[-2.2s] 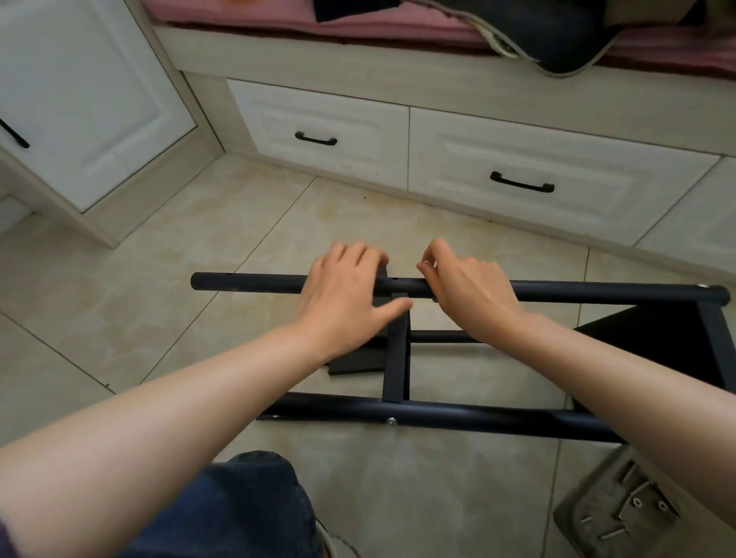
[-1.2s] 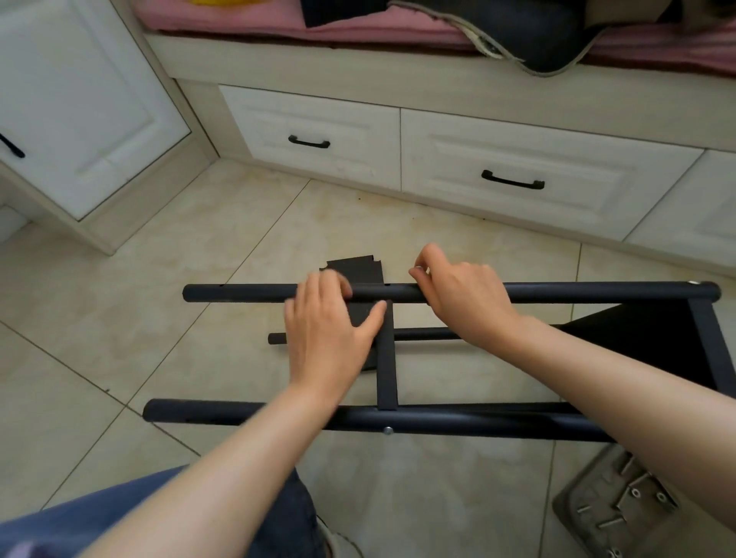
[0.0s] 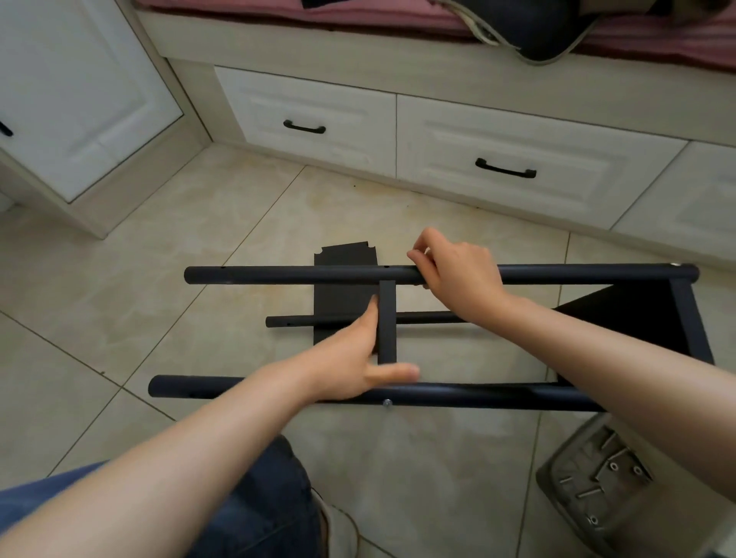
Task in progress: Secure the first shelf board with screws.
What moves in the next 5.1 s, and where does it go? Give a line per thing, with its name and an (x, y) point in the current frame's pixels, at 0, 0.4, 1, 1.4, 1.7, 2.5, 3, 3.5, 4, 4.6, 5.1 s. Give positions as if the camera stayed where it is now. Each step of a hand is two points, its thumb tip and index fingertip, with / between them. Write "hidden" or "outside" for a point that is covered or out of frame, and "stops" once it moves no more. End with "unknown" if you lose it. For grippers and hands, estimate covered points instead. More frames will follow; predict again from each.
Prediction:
small silver nut: (423, 253) (448, 276) (411, 362) (411, 365) (410, 367) (410, 373) (407, 373) hidden hidden hidden hidden
left hand: (423, 370)/(387, 287) (404, 408)/(383, 307) (402, 408)/(386, 304) (398, 393)/(388, 319) stops
right hand: (410, 247)/(421, 250) (415, 278)/(416, 283) (415, 363)/(399, 357) (398, 372)/(394, 368) (398, 370)/(394, 370) (394, 365)/(392, 374) (391, 365)/(385, 375) (390, 366)/(384, 379) (386, 365)/(382, 378) (391, 363)/(387, 378) (387, 368)/(384, 379)

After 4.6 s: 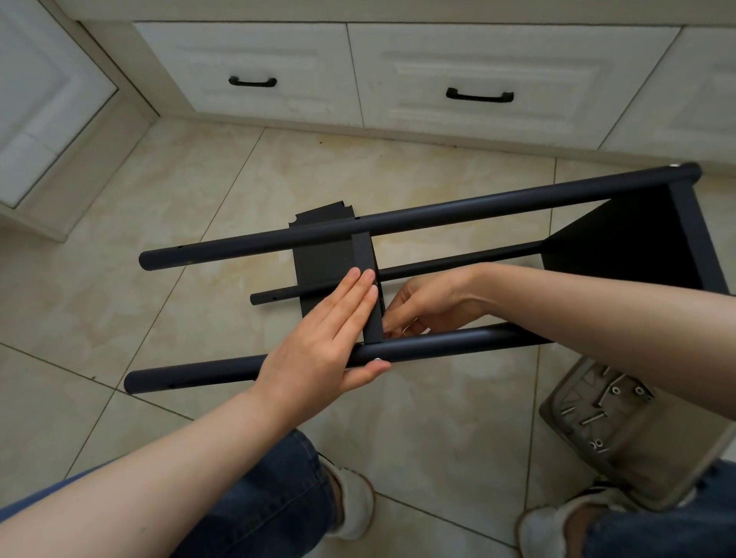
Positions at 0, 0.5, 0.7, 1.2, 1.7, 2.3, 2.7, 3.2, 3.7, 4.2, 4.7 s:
left hand: (387, 351)/(367, 282) (385, 353)/(367, 285) (387, 353)/(368, 286) (387, 355)/(367, 287) (388, 352)/(368, 286) (388, 352)/(368, 286) (387, 352)/(367, 286) (388, 352)/(368, 286) (386, 345)/(368, 275) (345, 359)/(350, 363) (341, 332)/(327, 328)
right hand: (376, 326)/(374, 341) (372, 332)/(372, 343) (376, 331)/(376, 343) (376, 330)/(374, 340) (372, 331)/(378, 340) (373, 330)/(376, 342) (375, 331)/(377, 343) (381, 332)/(376, 341) (382, 321)/(381, 334) (420, 344)/(404, 327) (441, 324)/(407, 322)

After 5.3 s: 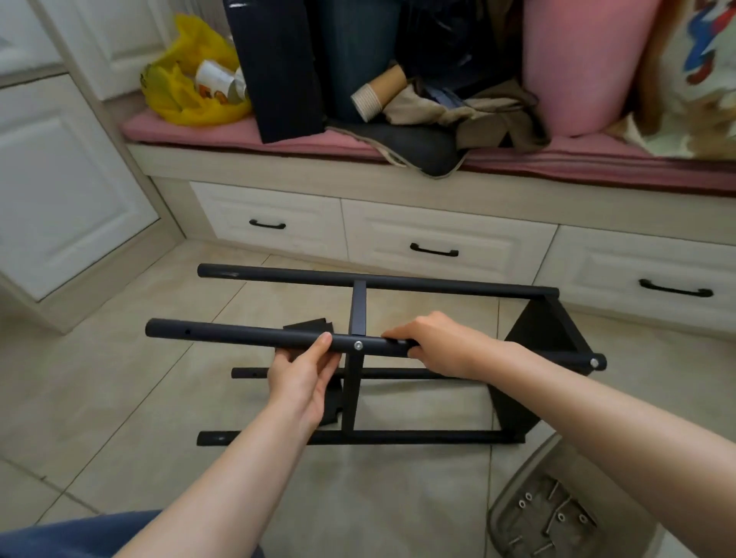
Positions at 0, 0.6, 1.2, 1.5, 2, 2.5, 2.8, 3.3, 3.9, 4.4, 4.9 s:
black metal shelf rack: (391, 351) (404, 270) (410, 294) (410, 301) (411, 286) (404, 308) (403, 320) (410, 322) (408, 319) (423, 313) (418, 317)
left hand: (328, 339)/(314, 332) (384, 217)/(368, 203) (379, 270)/(379, 230) (366, 285)/(375, 235) (349, 259)/(363, 221) (333, 309)/(342, 265) (334, 332)/(339, 298) (343, 345)/(341, 375) (439, 385)/(441, 384) (459, 385)/(454, 369) (464, 391)/(454, 377)
right hand: (412, 346)/(384, 344) (431, 297)/(421, 265) (494, 235)/(507, 230) (472, 238)/(475, 211) (474, 245)/(475, 221) (460, 313)/(458, 296) (459, 343)/(457, 323) (460, 360)/(458, 339) (456, 359)/(451, 333) (479, 353)/(473, 324) (525, 430)/(524, 426)

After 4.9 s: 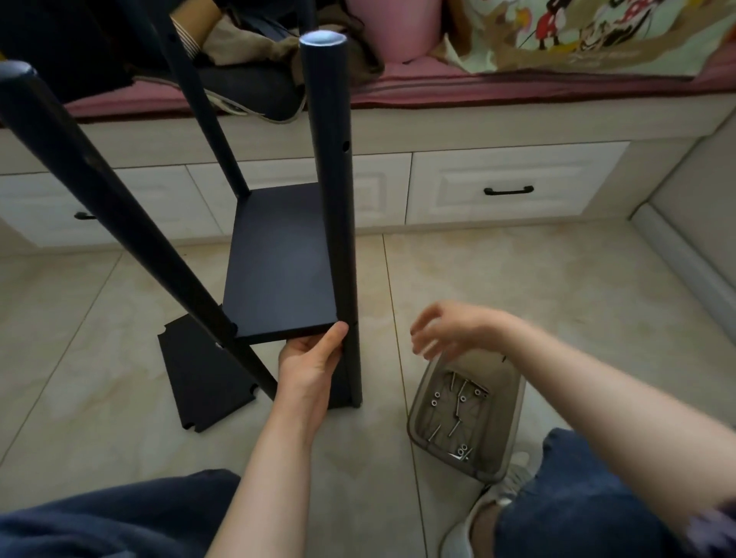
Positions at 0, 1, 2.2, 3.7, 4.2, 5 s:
left hand: (346, 326)/(341, 316) (350, 326)/(338, 319) (343, 328)/(335, 324) (318, 330)/(328, 322) (317, 331)/(326, 322) (320, 332)/(328, 328)
right hand: (412, 341)/(412, 339) (392, 417)/(390, 427) (398, 433)/(395, 429) (363, 351)/(366, 347) (347, 343)/(350, 340) (346, 346)/(349, 342)

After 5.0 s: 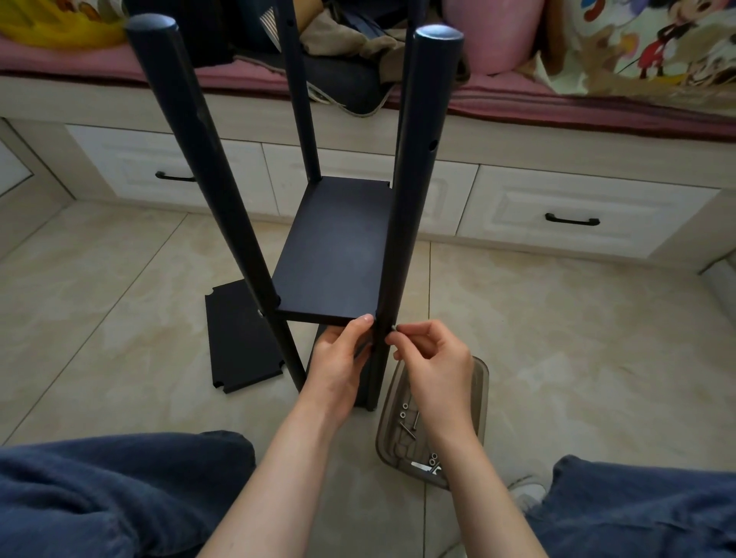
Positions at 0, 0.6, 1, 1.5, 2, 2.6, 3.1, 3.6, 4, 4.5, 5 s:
black metal shelf rack: (336, 253) (337, 256) (340, 254) (339, 254) (338, 255) (338, 254) (334, 254) (332, 254) (333, 250) (346, 248) (362, 251)
left hand: (368, 317)/(375, 315) (370, 317)/(378, 317) (371, 316)/(379, 312) (370, 314)/(377, 305) (370, 314)/(377, 305) (370, 315)/(379, 308) (368, 316)/(378, 313) (371, 314)/(373, 314) (393, 325)/(370, 279) (391, 323)/(387, 285) (397, 324)/(392, 293)
right hand: (392, 335)/(397, 331) (394, 334)/(397, 332) (390, 329)/(402, 334) (398, 335)/(400, 336) (392, 332)/(396, 337) (388, 324)/(400, 330) (398, 329)/(397, 328) (394, 323)/(400, 324) (387, 328)/(387, 294) (406, 323)/(400, 316) (414, 413)/(407, 409)

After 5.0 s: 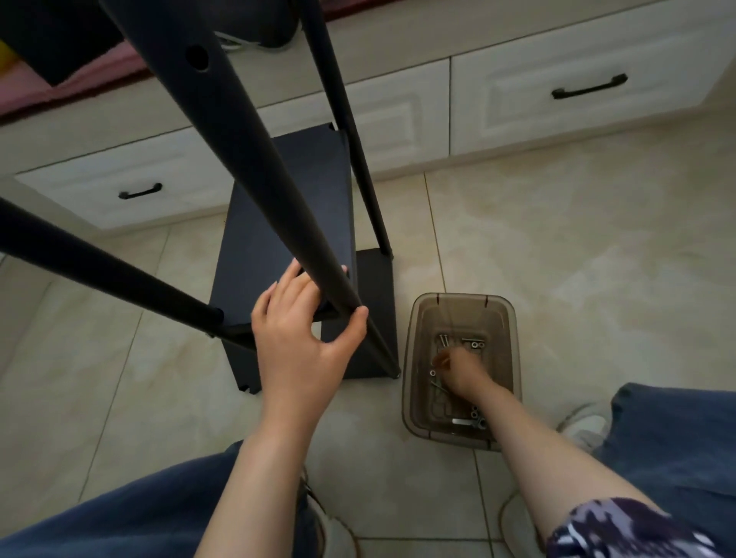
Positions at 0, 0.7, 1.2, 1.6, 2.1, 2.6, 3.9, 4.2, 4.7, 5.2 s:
black metal shelf rack: (293, 230) (292, 225) (289, 227) (280, 228) (260, 249) (187, 325) (271, 362) (280, 361) (279, 358) (281, 344)
translucent gray plastic hardware tub: (461, 369) (461, 369) (477, 366) (478, 383) stops
small silver nut: (468, 356) (468, 356) (456, 334) (435, 315) hidden hidden hidden hidden hidden hidden
left hand: (365, 304)/(346, 270) (364, 302)/(346, 268) (366, 302)/(346, 266) (367, 293)/(349, 261) (356, 318)/(324, 234) (258, 361)/(239, 340) (265, 439)/(260, 435) (272, 442)/(271, 444) (262, 434)/(238, 448) (273, 424)/(262, 412)
right hand: (441, 370)/(434, 367) (435, 382)/(431, 368) (456, 335)/(462, 339) (432, 316)/(431, 319) (345, 286)/(336, 300) (289, 302)/(293, 328) (282, 382)/(295, 387) (291, 397)/(304, 399) (289, 392)/(303, 393) (251, 373)/(262, 368)

